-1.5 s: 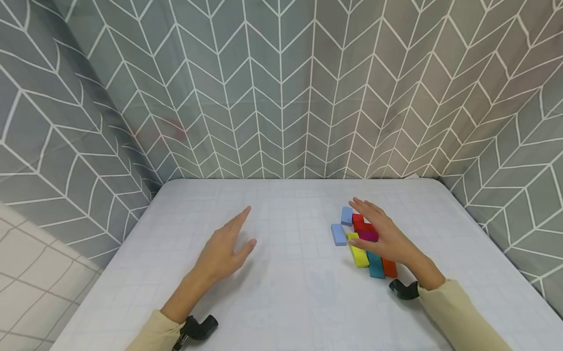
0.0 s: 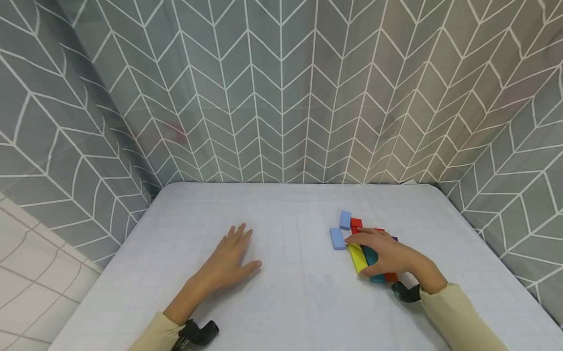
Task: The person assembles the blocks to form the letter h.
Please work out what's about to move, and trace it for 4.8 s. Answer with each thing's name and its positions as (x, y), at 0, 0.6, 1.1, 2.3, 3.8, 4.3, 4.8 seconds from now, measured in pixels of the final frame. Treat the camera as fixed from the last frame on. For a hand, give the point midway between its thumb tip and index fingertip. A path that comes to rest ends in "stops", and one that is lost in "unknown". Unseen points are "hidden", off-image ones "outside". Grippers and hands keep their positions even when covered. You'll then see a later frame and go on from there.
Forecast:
long yellow block: (357, 256) (359, 258) (359, 252) (355, 238) (345, 240) (337, 247) (323, 255)
right hand: (352, 261) (353, 263) (356, 255) (353, 241) (341, 243) (332, 249) (317, 258)

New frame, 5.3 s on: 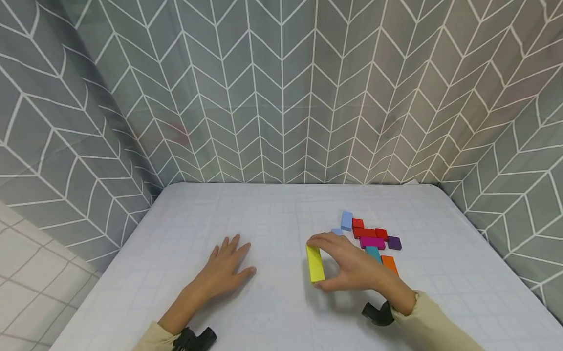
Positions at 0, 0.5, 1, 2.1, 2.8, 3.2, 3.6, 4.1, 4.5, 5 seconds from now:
long yellow block: (315, 263) (309, 270) (305, 275) (301, 283) stops
left hand: (248, 259) (249, 259) (248, 259) (257, 264) (288, 282) (286, 278) (290, 280) (297, 297) (297, 301) (298, 301)
right hand: (309, 267) (303, 273) (299, 279) (294, 289) (297, 273) (309, 269) (318, 262) (339, 251) (352, 250) (366, 255)

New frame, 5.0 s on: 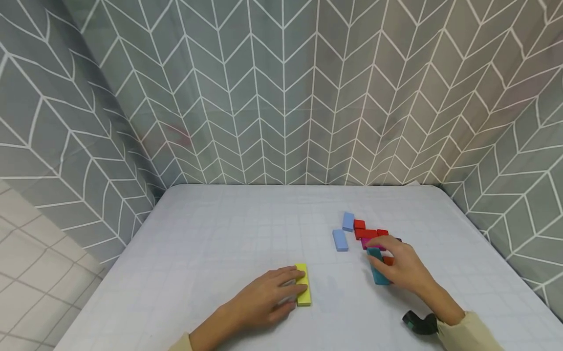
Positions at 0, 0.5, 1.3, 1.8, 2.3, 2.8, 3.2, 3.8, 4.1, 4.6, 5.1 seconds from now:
long teal block: (378, 266) (378, 266) (378, 267) (377, 268) (377, 267) (372, 261) (366, 255) (353, 249) (345, 244) (332, 239) (320, 236)
right hand: (368, 256) (368, 265) (373, 275) (373, 276) (372, 274) (368, 265) (361, 260) (348, 253) (341, 248) (327, 242) (315, 240)

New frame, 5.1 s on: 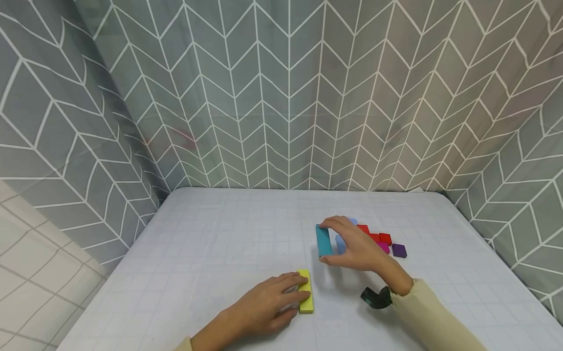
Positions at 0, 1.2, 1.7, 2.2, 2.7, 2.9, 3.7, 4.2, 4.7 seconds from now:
long teal block: (324, 241) (312, 244) (306, 245) (303, 250) (302, 254) stops
right hand: (319, 245) (305, 248) (300, 249) (297, 252) (296, 256) stops

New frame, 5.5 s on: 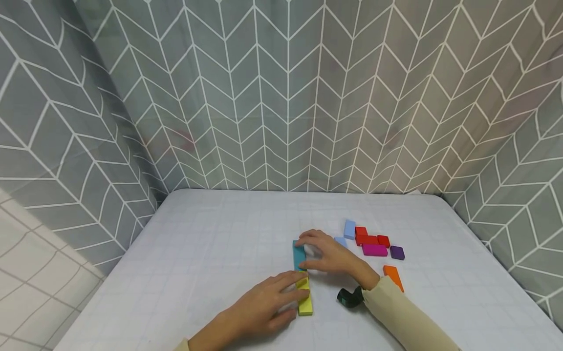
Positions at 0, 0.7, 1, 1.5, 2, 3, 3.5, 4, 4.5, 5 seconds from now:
light blue block: (341, 245) (341, 245) (341, 245) (341, 245) (341, 245) (341, 245) (342, 246) (341, 242) (340, 238) (336, 235)
left hand: (302, 307) (302, 283) stops
right hand: (296, 259) (317, 247) (330, 242) (346, 237) (341, 246) (341, 253) (342, 251) (342, 247) (339, 243) (335, 240)

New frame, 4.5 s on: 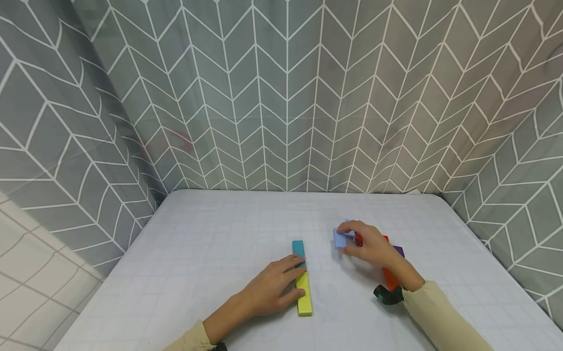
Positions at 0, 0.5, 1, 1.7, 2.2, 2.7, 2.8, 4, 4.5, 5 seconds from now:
light blue block: (340, 238) (335, 235) (330, 231) (318, 228) (314, 227) (311, 226) (310, 226) (301, 224) (299, 226) (298, 231)
right hand: (339, 243) (334, 240) (329, 236) (316, 233) (313, 231) (309, 230) (308, 230) (299, 226) (297, 228) (296, 231)

